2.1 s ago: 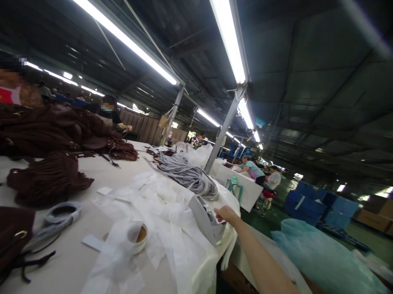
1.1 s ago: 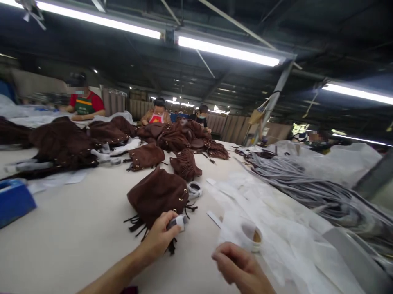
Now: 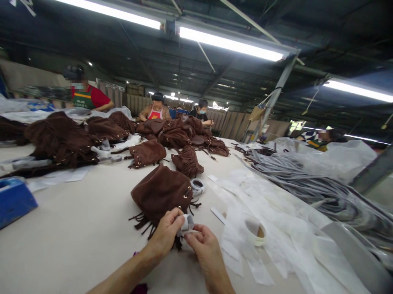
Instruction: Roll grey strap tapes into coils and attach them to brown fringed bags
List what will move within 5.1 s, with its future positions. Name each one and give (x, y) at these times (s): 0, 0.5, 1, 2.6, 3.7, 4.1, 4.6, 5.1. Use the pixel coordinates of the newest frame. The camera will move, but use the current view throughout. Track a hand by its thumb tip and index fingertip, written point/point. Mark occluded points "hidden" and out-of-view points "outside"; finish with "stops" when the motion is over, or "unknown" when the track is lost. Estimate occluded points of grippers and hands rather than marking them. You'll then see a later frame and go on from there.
brown fringed bag: (162, 195) (162, 195) (162, 195) (162, 195) (146, 190) (140, 193) stops
grey strap coil with white band: (185, 224) (188, 227) (191, 228) (100, 223) (38, 244) stops
left hand: (185, 215)/(182, 224) (185, 226)/(189, 230) (185, 228)/(190, 227) (137, 215)/(145, 210) (146, 205)/(152, 204) (138, 231)/(142, 232) (136, 204)/(139, 193) (123, 234)/(134, 229)
right hand: (185, 232)/(188, 227) (187, 230)/(196, 216) (188, 234)/(199, 217) (198, 227)/(195, 219) (168, 162)/(164, 170) (167, 209)/(154, 195) (144, 197)/(135, 187) (146, 215)/(125, 205)

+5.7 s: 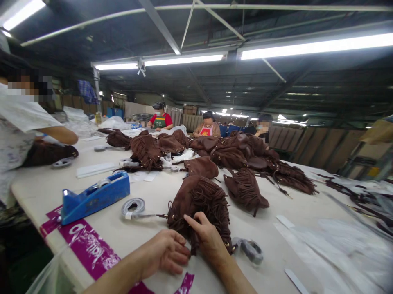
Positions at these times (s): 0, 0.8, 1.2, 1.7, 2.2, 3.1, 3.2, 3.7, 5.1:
brown fringed bag: (200, 209) (201, 206) (205, 199) (214, 206) (217, 205) (202, 206) stops
white tissue paper sheet: hidden hidden hidden hidden hidden (192, 282) (184, 265) (180, 255) (180, 261)
left hand: (185, 248)/(185, 244) (196, 248)/(194, 254) (191, 251)/(185, 259) (184, 248)/(181, 256) (186, 246)/(183, 251) (192, 234)/(187, 234) (193, 231)/(186, 235) (185, 238)/(179, 229) (191, 242)/(184, 251)
right hand: (198, 230)/(184, 217) (194, 223)/(186, 209) (191, 225)/(186, 208) outside unknown

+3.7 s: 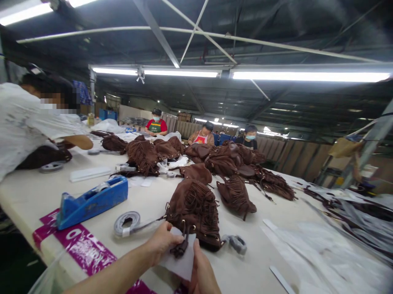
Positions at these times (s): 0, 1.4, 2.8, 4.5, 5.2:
left hand: (184, 239)/(178, 231) (191, 242)/(184, 251) (190, 243)/(186, 247) unknown
right hand: (195, 239)/(177, 241) (185, 244)/(194, 252) (184, 240)/(188, 250) unknown

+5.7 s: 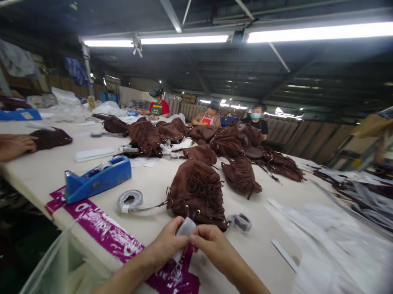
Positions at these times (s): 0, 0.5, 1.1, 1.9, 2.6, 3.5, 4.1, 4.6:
white tissue paper sheet: (185, 234) (182, 232) (177, 232) (182, 231) (182, 228) (183, 236) (188, 237) (190, 245)
left hand: (191, 244)/(190, 233) (190, 242)/(188, 231) (185, 238)/(186, 225) (191, 223)/(188, 227) (189, 220)/(184, 223) (192, 224)/(193, 226) (196, 227)/(185, 219) (200, 250)/(190, 229)
right hand: (190, 238)/(193, 248) (188, 235)/(188, 241) (195, 238)/(190, 217) (191, 248)/(196, 223) (213, 226)/(205, 236) (191, 227)/(195, 233) (194, 225)/(191, 224) (190, 225)/(193, 215)

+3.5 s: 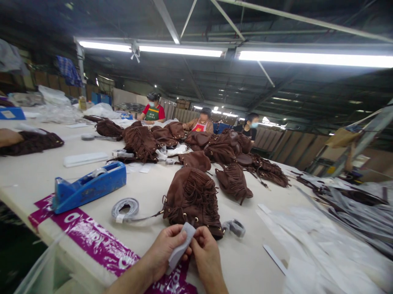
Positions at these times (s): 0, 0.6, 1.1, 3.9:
white tissue paper sheet: (181, 244) (186, 245) (188, 254) (191, 227)
left hand: (191, 231)/(191, 233) (194, 234)/(182, 226) (199, 258)/(188, 237) (188, 223)/(187, 224)
right hand: (189, 235)/(193, 240) (192, 232)/(189, 231) (189, 233)/(190, 223) (218, 244)/(212, 246)

